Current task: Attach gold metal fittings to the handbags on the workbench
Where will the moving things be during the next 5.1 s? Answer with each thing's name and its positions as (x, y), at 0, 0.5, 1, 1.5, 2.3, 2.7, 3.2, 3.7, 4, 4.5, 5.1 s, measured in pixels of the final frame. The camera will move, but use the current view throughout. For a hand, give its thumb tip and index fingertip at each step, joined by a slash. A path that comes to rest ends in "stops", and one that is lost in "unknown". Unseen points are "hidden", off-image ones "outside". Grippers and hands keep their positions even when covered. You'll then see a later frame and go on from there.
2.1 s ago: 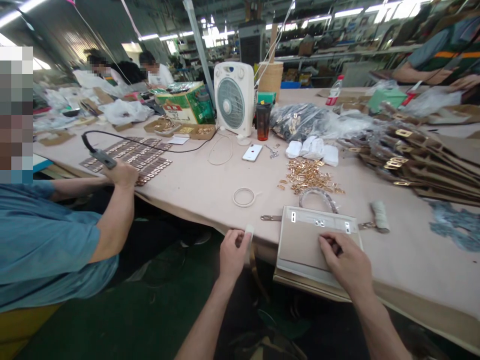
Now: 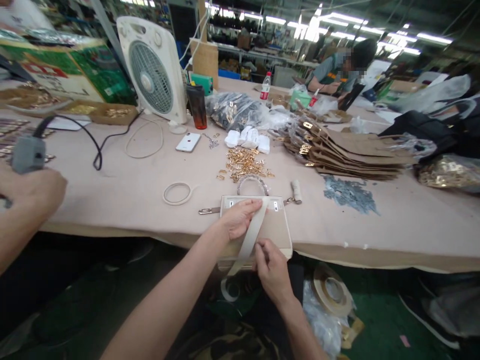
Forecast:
long strip of film backing tape: (246, 246) (245, 255) (238, 275) (238, 271) (239, 271) (241, 266) (240, 265) (240, 264) (239, 263) (240, 262) (243, 260)
left hand: (264, 203)/(263, 205) (267, 204)/(263, 208) (277, 223)/(278, 225) (280, 229)/(281, 223) (276, 231)/(277, 238) (274, 226)/(275, 233) (276, 232)/(279, 236) (276, 231)/(279, 235) (276, 232)/(279, 235) (276, 230)/(281, 231) (272, 223)/(273, 203)
right hand: (257, 247)/(252, 251) (246, 292)/(241, 296) (298, 240)/(297, 226) (281, 227)/(278, 227) (281, 229)/(280, 231) (294, 227)/(292, 228) (280, 202)/(278, 206) (277, 202)/(277, 206) (276, 202)/(275, 205) (272, 206)/(274, 196) (279, 195)/(277, 195)

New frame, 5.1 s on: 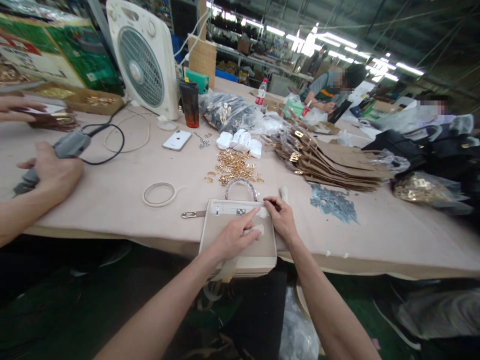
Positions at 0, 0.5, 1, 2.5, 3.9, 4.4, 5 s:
long strip of film backing tape: (225, 271) (223, 275) (226, 273) (229, 274) (210, 283) (213, 280) (214, 279)
left hand: (259, 232)/(261, 211) (254, 239)/(261, 211) (258, 235)/(264, 230) (256, 235)/(257, 242) (256, 248)/(259, 253) (254, 250)/(258, 254) (255, 253)/(256, 259)
right hand: (268, 203)/(266, 202) (259, 236)/(251, 229) (263, 232)/(260, 234) (260, 234)/(259, 236) (246, 209)/(245, 211) (239, 209)/(239, 212) (214, 207)/(215, 210)

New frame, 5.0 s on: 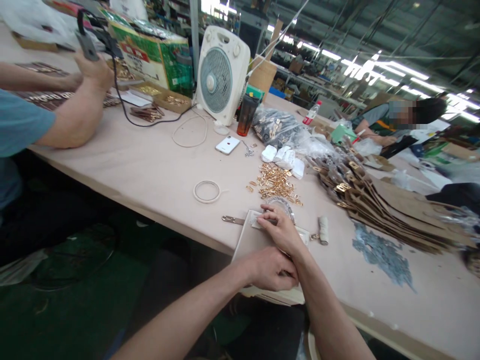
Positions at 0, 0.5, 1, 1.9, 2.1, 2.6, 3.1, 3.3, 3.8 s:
long strip of film backing tape: (246, 292) (247, 291) (253, 289) (269, 291) (270, 294) (266, 292) (267, 292) (266, 293) (269, 287)
left hand: (293, 281)/(294, 289) (293, 285)/(297, 290) (301, 280)/(301, 283) (302, 268)/(300, 235) (299, 271)/(301, 233) (293, 268)/(304, 243) (296, 268)/(293, 278) (294, 268)/(289, 277) (294, 259)/(292, 266)
right hand: (258, 218)/(257, 222) (256, 221)/(255, 220) (254, 220)/(256, 212) (320, 252)/(314, 245) (308, 271)/(301, 259) (301, 268)/(293, 265) (299, 267)/(297, 269) (299, 268)/(297, 270) (314, 277)/(312, 278)

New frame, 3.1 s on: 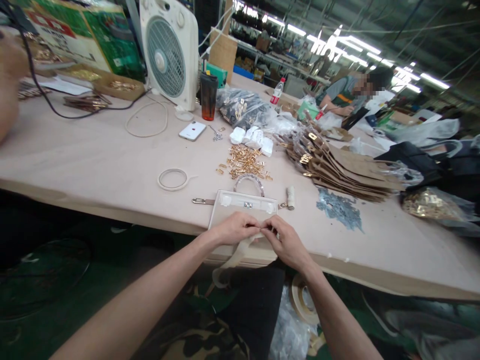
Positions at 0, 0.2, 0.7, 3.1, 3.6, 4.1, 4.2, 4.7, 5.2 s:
beige handbag: (244, 227) (244, 227) (244, 227) hidden (245, 226) (248, 224) (254, 217) (251, 222) (250, 222)
long strip of film backing tape: (236, 256) (235, 257) (237, 252) hidden (215, 283) (226, 275) (225, 272) (208, 254) (203, 255)
small white tape scrap: hidden hidden (267, 239) (161, 218) (164, 215) stops
right hand: (263, 230)/(262, 232) (263, 230)/(262, 232) (273, 234)/(269, 234) (162, 213)/(168, 203) (233, 188)/(239, 175) (271, 197)/(280, 189) (274, 191)/(282, 185) (267, 196)/(269, 188) (240, 214)/(237, 210)

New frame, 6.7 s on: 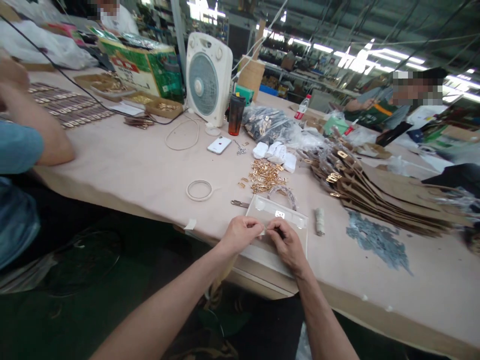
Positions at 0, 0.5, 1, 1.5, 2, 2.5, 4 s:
long strip of film backing tape: (215, 290) (206, 299) (200, 283) (208, 264) (213, 252) stops
left hand: (264, 224)/(265, 233) (215, 241)/(217, 233) (211, 236)/(202, 219) (208, 240)/(201, 224) (286, 242)/(289, 241) (284, 239)/(286, 240) (269, 223)/(270, 204)
right hand: (270, 231)/(270, 233) (275, 227)/(275, 225) (272, 228)/(273, 228) (289, 220)/(288, 219) (294, 212)/(291, 212) (284, 210)/(281, 212) (292, 216)/(289, 208)

